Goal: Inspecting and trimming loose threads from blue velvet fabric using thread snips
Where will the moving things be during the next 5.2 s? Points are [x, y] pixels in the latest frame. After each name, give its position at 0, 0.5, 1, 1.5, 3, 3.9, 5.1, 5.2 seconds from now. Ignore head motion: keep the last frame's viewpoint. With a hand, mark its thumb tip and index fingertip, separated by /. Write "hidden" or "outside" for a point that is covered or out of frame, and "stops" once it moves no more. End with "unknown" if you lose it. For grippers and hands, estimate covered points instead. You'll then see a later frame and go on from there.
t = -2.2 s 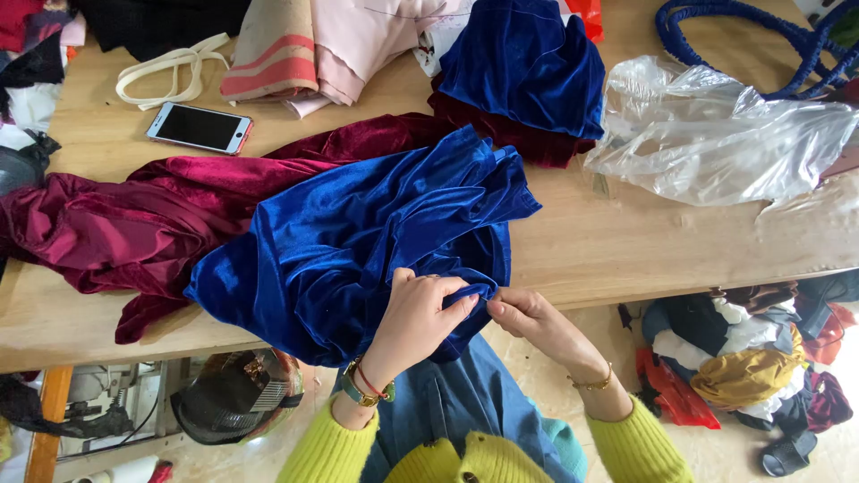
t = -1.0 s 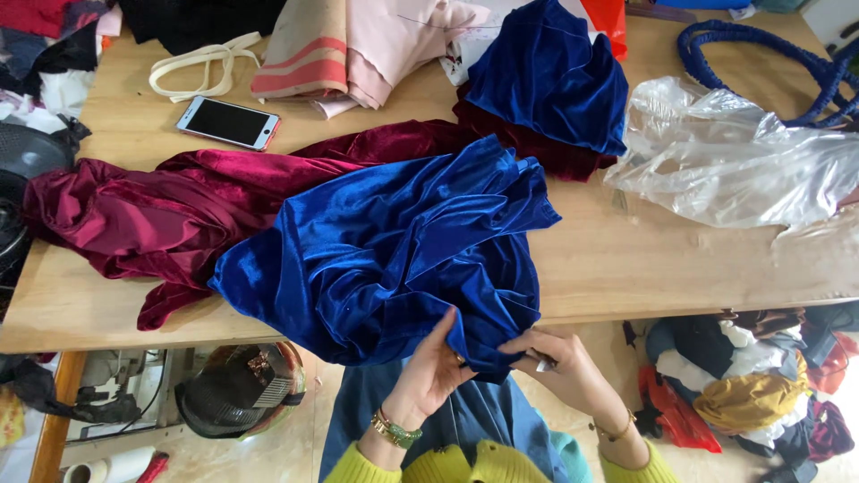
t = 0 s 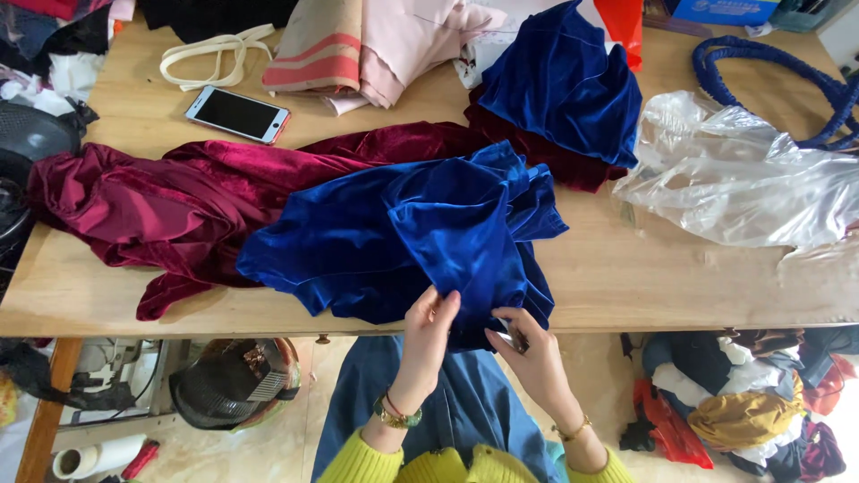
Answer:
metal thread snips: [514, 334] [501, 317] [519, 336] [497, 339] [506, 311] [508, 344] [507, 324] [504, 323]
left hand: [456, 294]/[432, 319] [455, 304]/[448, 291] [454, 302]/[460, 287] [455, 305]/[447, 274] [466, 313]/[469, 295] [466, 311]/[478, 299] [469, 322]/[475, 295] [467, 321]/[480, 298]
right hand: [488, 335]/[493, 322] [500, 321]/[476, 281] [508, 320]/[502, 326] [487, 353]/[490, 331] [480, 311]/[487, 317] [507, 328]/[485, 319] [488, 322]/[484, 290] [485, 320]/[476, 300]

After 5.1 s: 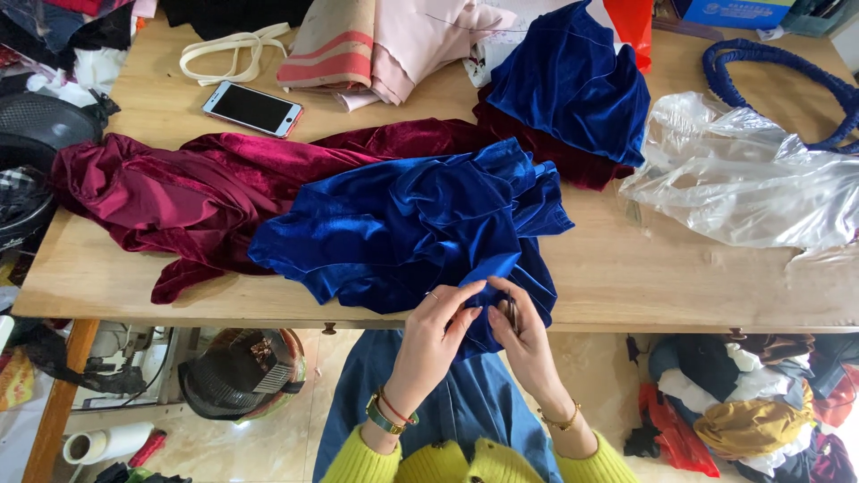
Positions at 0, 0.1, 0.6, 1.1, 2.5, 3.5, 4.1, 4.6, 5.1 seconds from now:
metal thread snips: [511, 314] [509, 313] [514, 304] [516, 308] [532, 296] [496, 338] [497, 340] [496, 335] [496, 332]
right hand: [493, 311]/[490, 280] [490, 309]/[481, 290] [495, 299]/[491, 307] [498, 296]/[487, 296] [503, 292]/[504, 288] [500, 319]/[480, 345] [502, 317]/[482, 345] [501, 315]/[486, 346] [500, 313]/[493, 348]

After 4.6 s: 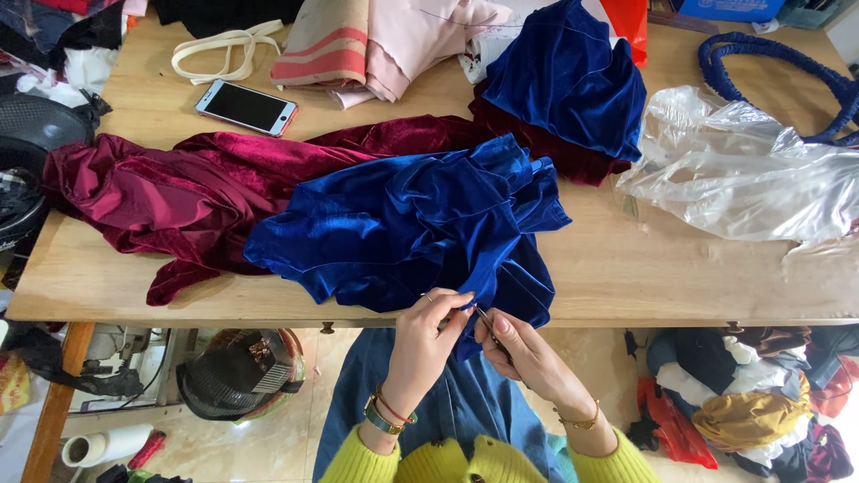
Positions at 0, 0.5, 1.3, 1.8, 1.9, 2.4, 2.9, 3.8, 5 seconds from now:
metal thread snips: [493, 334] [493, 331] [489, 325] [492, 332] [491, 333] [491, 331] [489, 321] [500, 352] [497, 338]
left hand: [466, 308]/[474, 297] [470, 312]/[477, 294] [478, 311]/[482, 296] [473, 308]/[480, 297] [473, 307]/[477, 300] [474, 310]/[479, 308] [475, 310]/[480, 309] [471, 315]/[463, 332] [481, 316]/[479, 331]
right hand: [497, 315]/[483, 346] [497, 313]/[490, 347] [495, 313]/[502, 348] [494, 315]/[496, 351] [494, 315]/[498, 351] [496, 314]/[500, 351] [497, 313]/[503, 350] [506, 337]/[499, 372] [504, 324]/[506, 360]

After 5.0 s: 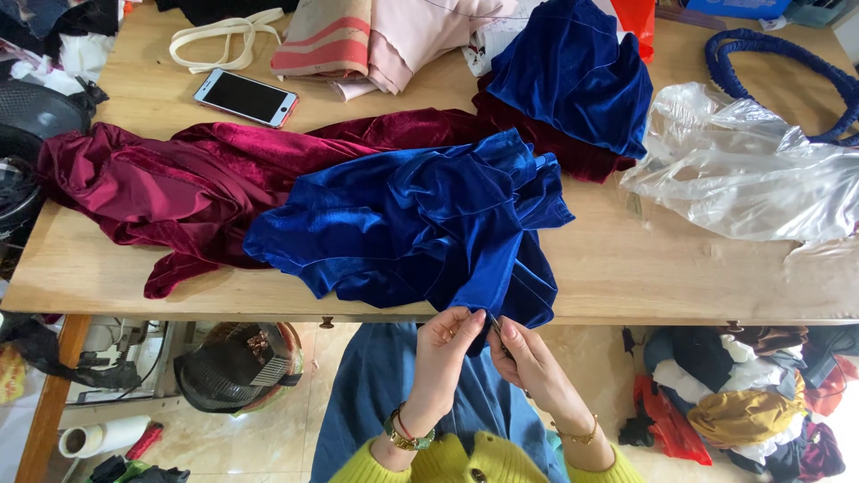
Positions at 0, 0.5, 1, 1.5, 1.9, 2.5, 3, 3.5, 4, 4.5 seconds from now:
metal thread snips: [499, 335] [498, 331] [506, 333] [515, 319] [534, 309] [501, 312] [500, 317] [499, 318] [499, 318] hidden
left hand: [483, 314]/[481, 329] [483, 314]/[483, 331] [500, 329]/[497, 308] [488, 315]/[495, 321] [488, 318]/[494, 314] [478, 301]/[483, 308] [486, 300]/[481, 312] [494, 301]/[487, 311] [495, 302]/[489, 308] [480, 293]/[484, 299]
right hand: [507, 322]/[508, 358] [506, 322]/[509, 358] [507, 310]/[499, 344] [495, 320]/[488, 306] [512, 302]/[512, 317] [505, 323]/[510, 330] [503, 325]/[510, 332] [508, 314]/[502, 348] [507, 315]/[509, 348] [521, 307]/[504, 328]

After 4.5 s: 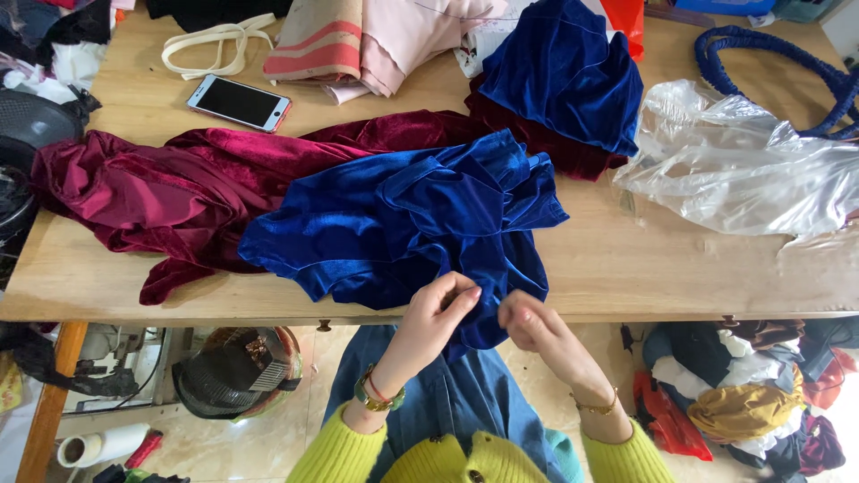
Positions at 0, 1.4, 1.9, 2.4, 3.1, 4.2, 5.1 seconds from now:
metal thread snips: hidden [527, 278] [515, 281] [502, 313] [502, 306] [479, 333] [480, 332]
left hand: [476, 292]/[481, 299] [469, 317]/[466, 317] [454, 301]/[453, 309] [456, 300]/[459, 303] [459, 311]/[467, 285] [458, 303]/[456, 297] [448, 306]/[458, 291]
right hand: [518, 305]/[501, 327] [508, 270]/[514, 291] [500, 275]/[502, 294] [473, 310]/[465, 287] [475, 303]/[469, 299] [479, 314]/[467, 348] [481, 312]/[471, 347]

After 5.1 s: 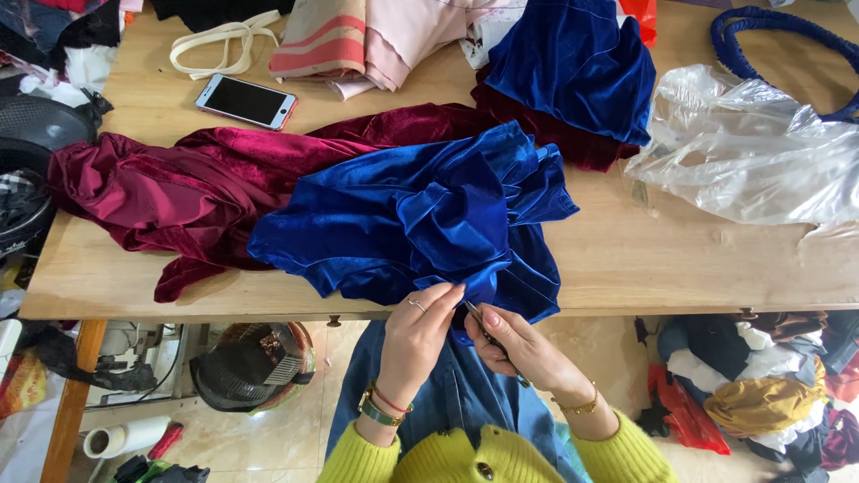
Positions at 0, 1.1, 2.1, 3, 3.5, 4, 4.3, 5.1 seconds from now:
metal thread snips: [485, 329] [477, 316] [477, 314] [501, 304] [481, 326] [487, 332] stops
left hand: [452, 303]/[461, 287] [461, 306]/[469, 292] [465, 304]/[469, 291] [427, 308]/[430, 293] [451, 285]/[455, 289] [466, 298]/[471, 307] stops
right hand: [485, 309]/[476, 344] [481, 315]/[493, 346] [480, 315]/[495, 346] [503, 306]/[511, 336] [485, 320]/[486, 352] [489, 312]/[482, 345] [492, 313]/[490, 345] [493, 313]/[492, 347]

